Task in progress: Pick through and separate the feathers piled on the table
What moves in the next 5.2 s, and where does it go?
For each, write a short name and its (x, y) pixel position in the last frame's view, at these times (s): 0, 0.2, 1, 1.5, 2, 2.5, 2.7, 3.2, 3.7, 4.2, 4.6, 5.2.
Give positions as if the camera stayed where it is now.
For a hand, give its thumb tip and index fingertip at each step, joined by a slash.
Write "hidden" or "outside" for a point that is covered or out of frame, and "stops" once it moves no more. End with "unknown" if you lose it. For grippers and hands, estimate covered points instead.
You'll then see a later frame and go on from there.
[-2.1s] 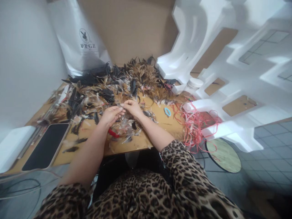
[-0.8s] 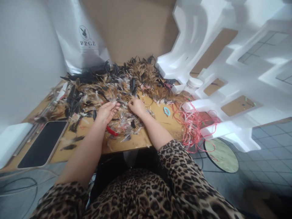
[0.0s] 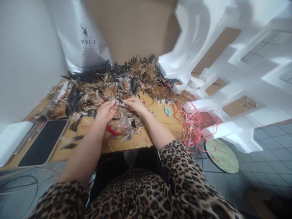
bunch of brown feathers: (110, 93) (112, 93) (117, 96) (119, 96) (120, 96) (118, 95) (113, 93) (112, 93) (111, 94) (117, 97) stops
small brown and white feather: hidden hidden hidden hidden hidden hidden hidden (135, 98) (131, 98) (125, 103) (124, 103) (123, 101)
left hand: (115, 102)/(116, 100) (117, 102)/(117, 102) (120, 104)/(121, 105) (122, 105)/(122, 107) (123, 105)/(123, 106) (122, 104)/(122, 107) (119, 102)/(119, 104) (118, 102)/(119, 104) (118, 102)/(118, 103) (121, 106)/(122, 105) stops
right hand: (123, 101)/(124, 105) (123, 102)/(124, 107) (122, 101)/(125, 102) (121, 102)/(124, 102) (122, 102)/(124, 102) (124, 101)/(124, 101) (133, 96)/(133, 96) (134, 102)/(135, 103) (132, 100)/(133, 101) (127, 101)/(127, 102) (125, 101)/(126, 102) (123, 101)/(125, 102)

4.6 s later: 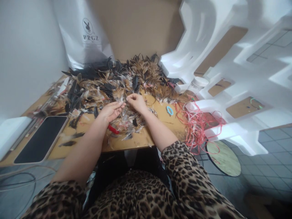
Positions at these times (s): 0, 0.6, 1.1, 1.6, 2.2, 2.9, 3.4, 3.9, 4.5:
bunch of brown feathers: (119, 95) (119, 93) (120, 94) (121, 95) (122, 95) (123, 93) stops

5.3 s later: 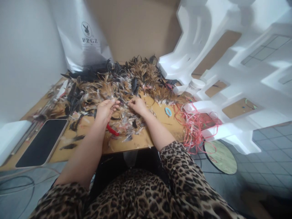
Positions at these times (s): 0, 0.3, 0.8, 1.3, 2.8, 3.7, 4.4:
bunch of brown feathers: (108, 91) (108, 92) (111, 93) (108, 92) (113, 92) (121, 94) (117, 95)
small brown and white feather: hidden hidden (127, 94) (121, 98) hidden hidden hidden
left hand: (116, 99)/(116, 101) (116, 100)/(116, 101) (118, 102)/(118, 102) (115, 100)/(115, 99) (120, 102)/(119, 104) (124, 104)/(124, 106) (121, 103)/(122, 103)
right hand: (129, 104)/(129, 104) (129, 102)/(128, 101) (131, 95)/(130, 96) (125, 99)/(125, 101) (120, 103)/(121, 105) (123, 100)/(126, 103) (121, 107)/(121, 101)

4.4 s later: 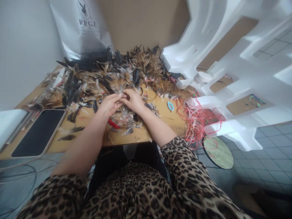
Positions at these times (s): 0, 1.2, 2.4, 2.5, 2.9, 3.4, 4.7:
bunch of brown feathers: (118, 86) (106, 82) (123, 88) (125, 89) (123, 87) (117, 86) (121, 87)
left hand: (122, 95)/(123, 95) (114, 90)/(114, 90) (124, 100)/(122, 100) (125, 101)/(123, 102) (124, 98)/(123, 99) (121, 95)/(122, 95) (124, 97)/(125, 98)
right hand: (122, 99)/(122, 93) (124, 107)/(122, 107) (131, 95)/(132, 97) (131, 99)/(132, 101) (127, 105)/(129, 105) (124, 94)/(127, 96) (124, 93)/(129, 96)

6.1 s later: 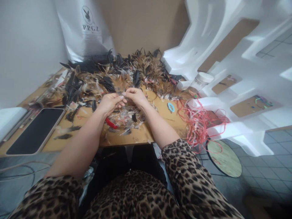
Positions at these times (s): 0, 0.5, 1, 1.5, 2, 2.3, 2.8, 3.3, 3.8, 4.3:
bunch of brown feathers: (121, 85) (122, 85) (102, 79) (104, 81) (106, 81) (106, 82) (112, 80) (118, 83) (110, 82) (118, 86)
small brown and white feather: hidden hidden hidden (120, 102) (125, 90) (122, 89) (127, 90) (124, 96) (124, 93) hidden
left hand: (124, 98)/(125, 100) (124, 96)/(124, 99) (111, 87)/(112, 88) (113, 88)/(114, 89) (114, 91)/(115, 90) (115, 92)/(115, 91) (118, 91)/(117, 93) (121, 94)/(120, 93) (117, 91)/(118, 93) (122, 97)/(123, 97)
right hand: (122, 92)/(126, 95) (122, 92)/(125, 95) (129, 103)/(131, 103) (122, 102)/(122, 101) (128, 88)/(130, 88) (128, 88)/(129, 88) (129, 88)/(128, 90) (122, 98)/(128, 100) (123, 94)/(128, 95) (123, 92)/(127, 94)

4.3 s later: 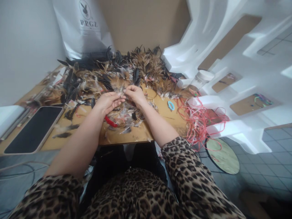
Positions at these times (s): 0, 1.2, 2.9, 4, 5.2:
bunch of brown feathers: (117, 84) (115, 82) (121, 81) (100, 77) (104, 79)
small gray and white feather: hidden hidden hidden (132, 101) (124, 89)
left hand: (122, 95)/(123, 95) (121, 92)/(121, 95) (123, 95)/(123, 97) (109, 84)/(110, 86) (113, 87)/(113, 88)

